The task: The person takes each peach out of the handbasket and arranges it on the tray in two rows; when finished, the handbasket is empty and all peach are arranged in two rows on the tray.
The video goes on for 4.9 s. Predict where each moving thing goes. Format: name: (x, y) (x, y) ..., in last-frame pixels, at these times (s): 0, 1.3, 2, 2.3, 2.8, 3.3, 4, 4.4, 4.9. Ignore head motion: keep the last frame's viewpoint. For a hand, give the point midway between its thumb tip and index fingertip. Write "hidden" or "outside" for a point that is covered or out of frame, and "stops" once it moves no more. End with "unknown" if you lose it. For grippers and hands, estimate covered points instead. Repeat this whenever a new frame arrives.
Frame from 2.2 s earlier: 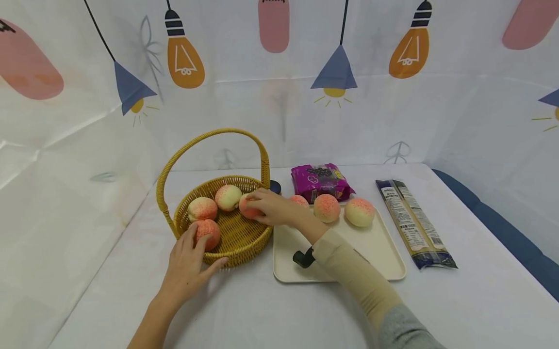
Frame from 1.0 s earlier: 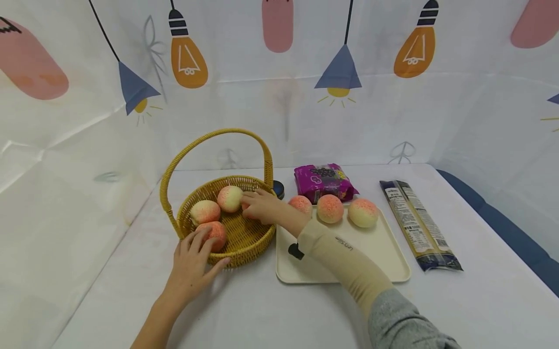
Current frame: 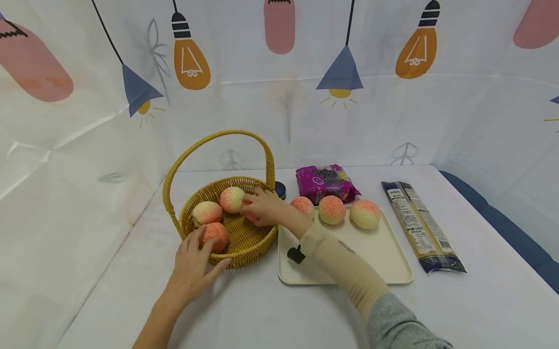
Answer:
pink and yellow peach: (252, 209) (257, 203) (271, 204) (283, 207) (314, 221) (347, 231) (382, 248) (387, 246) (392, 246)
right hand: (246, 219) (250, 214) (265, 214) (278, 217) (309, 231) (342, 242) (378, 255) (385, 245) (392, 239)

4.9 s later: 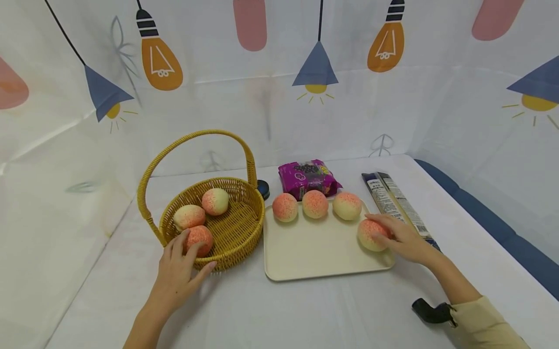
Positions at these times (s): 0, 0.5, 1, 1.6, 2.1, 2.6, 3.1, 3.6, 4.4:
pink and yellow peach: (215, 202) (215, 202) (215, 202) (215, 202) (215, 202) (215, 202) (214, 202) (215, 203) (229, 205)
right hand: (374, 228) (373, 228) (346, 218) (283, 209) (254, 206) (232, 207) (215, 211) (214, 213) (226, 207)

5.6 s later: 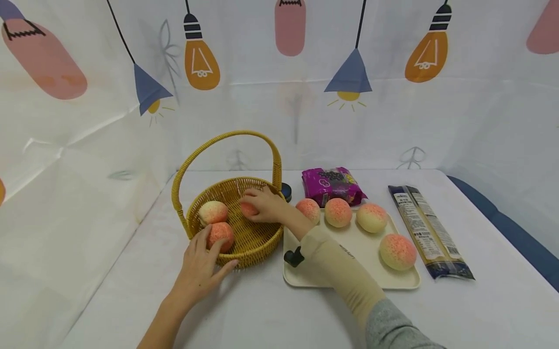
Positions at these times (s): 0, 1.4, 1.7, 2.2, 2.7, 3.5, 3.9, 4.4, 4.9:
pink and yellow peach: (251, 207) (266, 210) (277, 212) (302, 215) (333, 221) (362, 237) stops
right hand: (242, 211) (258, 218) (271, 221) (295, 226) (327, 230) (354, 245) (357, 250) (359, 244) (316, 237)

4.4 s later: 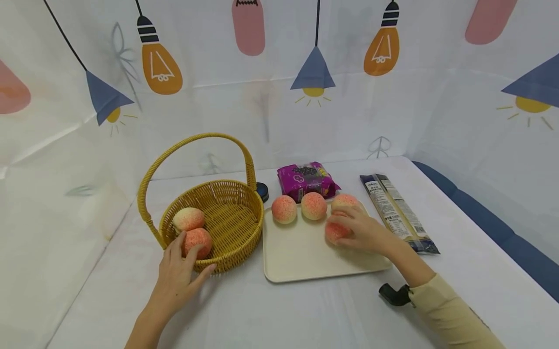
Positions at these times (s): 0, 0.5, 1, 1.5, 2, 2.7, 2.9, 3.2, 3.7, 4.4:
pink and yellow peach: (197, 242) (197, 242) (197, 242) (199, 244) (207, 233) (228, 213) stops
right hand: (334, 234) (293, 232) (228, 251) (193, 257) (216, 240) (224, 216) (221, 213) (219, 218) (217, 223) (219, 224)

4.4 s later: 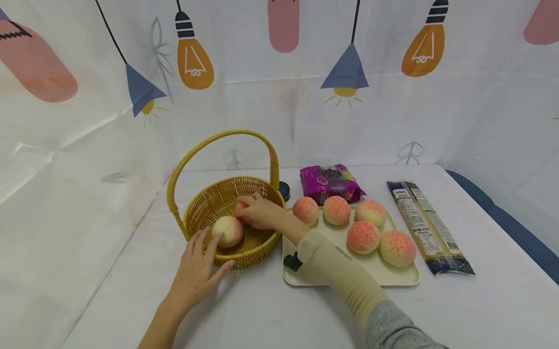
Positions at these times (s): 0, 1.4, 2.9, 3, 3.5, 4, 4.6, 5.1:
pink and yellow peach: (247, 211) (256, 207) (294, 212) (299, 214) (319, 226) (330, 232) stops
right hand: (240, 220) (250, 219) (290, 226) (295, 228) (315, 237) (324, 243) stops

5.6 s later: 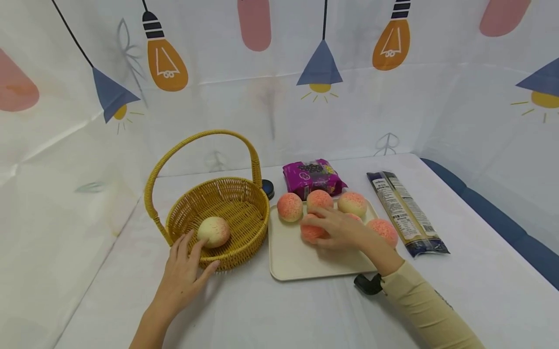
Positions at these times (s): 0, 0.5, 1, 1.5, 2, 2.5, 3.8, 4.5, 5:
pale yellow and pink peach: (213, 232) (213, 232) (213, 232) (213, 232) (213, 232) (212, 233) (211, 237) (222, 220) (230, 215)
right hand: (308, 235) (313, 236) (293, 230) (252, 235) (224, 237) (212, 227) (198, 240) (212, 227) (221, 220)

